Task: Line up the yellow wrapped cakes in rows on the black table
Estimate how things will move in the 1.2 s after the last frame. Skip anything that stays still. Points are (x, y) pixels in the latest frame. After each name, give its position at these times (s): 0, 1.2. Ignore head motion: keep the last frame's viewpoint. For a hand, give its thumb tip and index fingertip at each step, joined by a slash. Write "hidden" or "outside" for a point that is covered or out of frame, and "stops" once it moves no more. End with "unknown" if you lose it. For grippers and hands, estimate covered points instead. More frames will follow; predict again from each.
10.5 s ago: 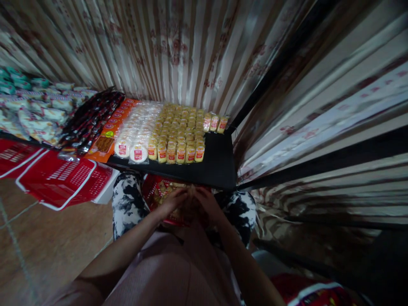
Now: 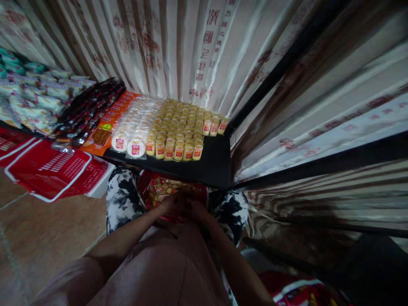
left hand: (182, 203)/(180, 203) (202, 172)/(202, 168)
right hand: (185, 209)/(183, 206) (212, 181)/(212, 175)

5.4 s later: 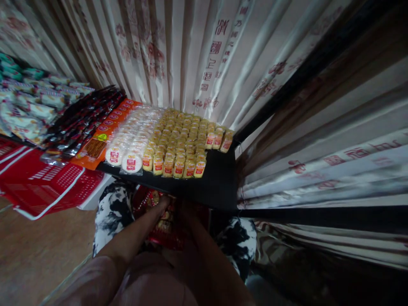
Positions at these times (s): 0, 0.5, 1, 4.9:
left hand: (175, 197)/(175, 196) (170, 197)/(169, 194) (176, 215)/(171, 206) (179, 226)/(181, 226)
right hand: (178, 201)/(175, 198) (178, 202)/(176, 200) (185, 213)/(184, 207) (181, 227)/(178, 216)

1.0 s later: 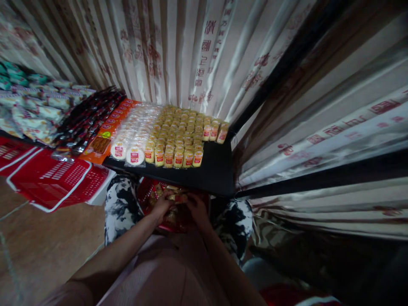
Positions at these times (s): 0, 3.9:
left hand: (179, 201)/(174, 194) (182, 213)/(184, 214)
right hand: (187, 199)/(185, 195) (184, 213)/(181, 205)

